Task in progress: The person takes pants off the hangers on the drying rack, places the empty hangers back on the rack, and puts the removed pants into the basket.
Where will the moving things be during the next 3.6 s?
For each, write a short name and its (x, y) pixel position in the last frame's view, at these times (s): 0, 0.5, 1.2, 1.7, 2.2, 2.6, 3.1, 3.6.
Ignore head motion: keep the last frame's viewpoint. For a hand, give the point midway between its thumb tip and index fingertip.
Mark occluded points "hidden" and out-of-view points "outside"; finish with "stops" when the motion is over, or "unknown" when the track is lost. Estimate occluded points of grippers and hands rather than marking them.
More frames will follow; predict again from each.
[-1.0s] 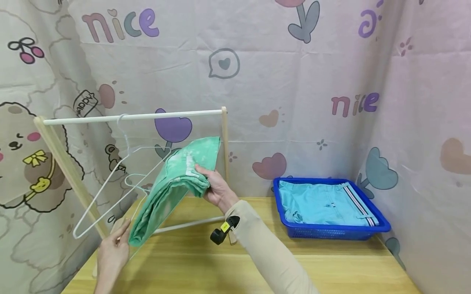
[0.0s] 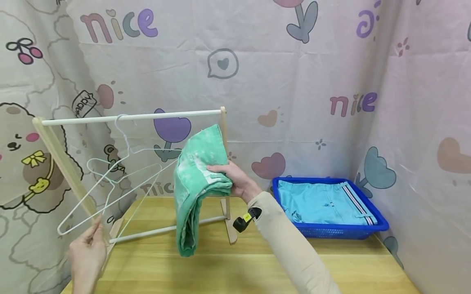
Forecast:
green tie-dye pants: (197, 180) (214, 185) (240, 184) (242, 181) (242, 183) (253, 184) (270, 186) (280, 178)
mint green wire hanger: (123, 198) (109, 190) (100, 188) (101, 187) (107, 184) (110, 181) (110, 177) (112, 172)
left hand: (90, 223) (73, 222) (65, 221) (63, 220) (70, 221) (74, 214) (71, 211) (74, 203)
right hand: (200, 166) (217, 166) (244, 164) (250, 161) (250, 162) (263, 160) (281, 156) (291, 151)

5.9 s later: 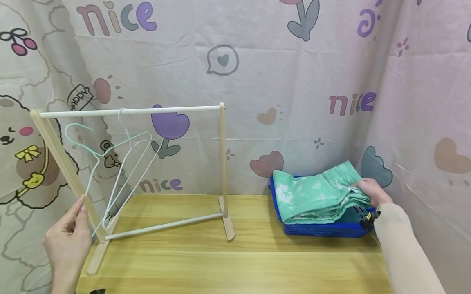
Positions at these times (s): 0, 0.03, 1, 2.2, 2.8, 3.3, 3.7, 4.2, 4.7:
mint green wire hanger: (112, 171) (112, 171) (113, 176) (117, 175) (114, 173) (114, 169) (114, 168) (117, 168) (104, 157)
left hand: (73, 203) (73, 204) (75, 207) (81, 206) (77, 204) (76, 202) (77, 200) (80, 199) (65, 185)

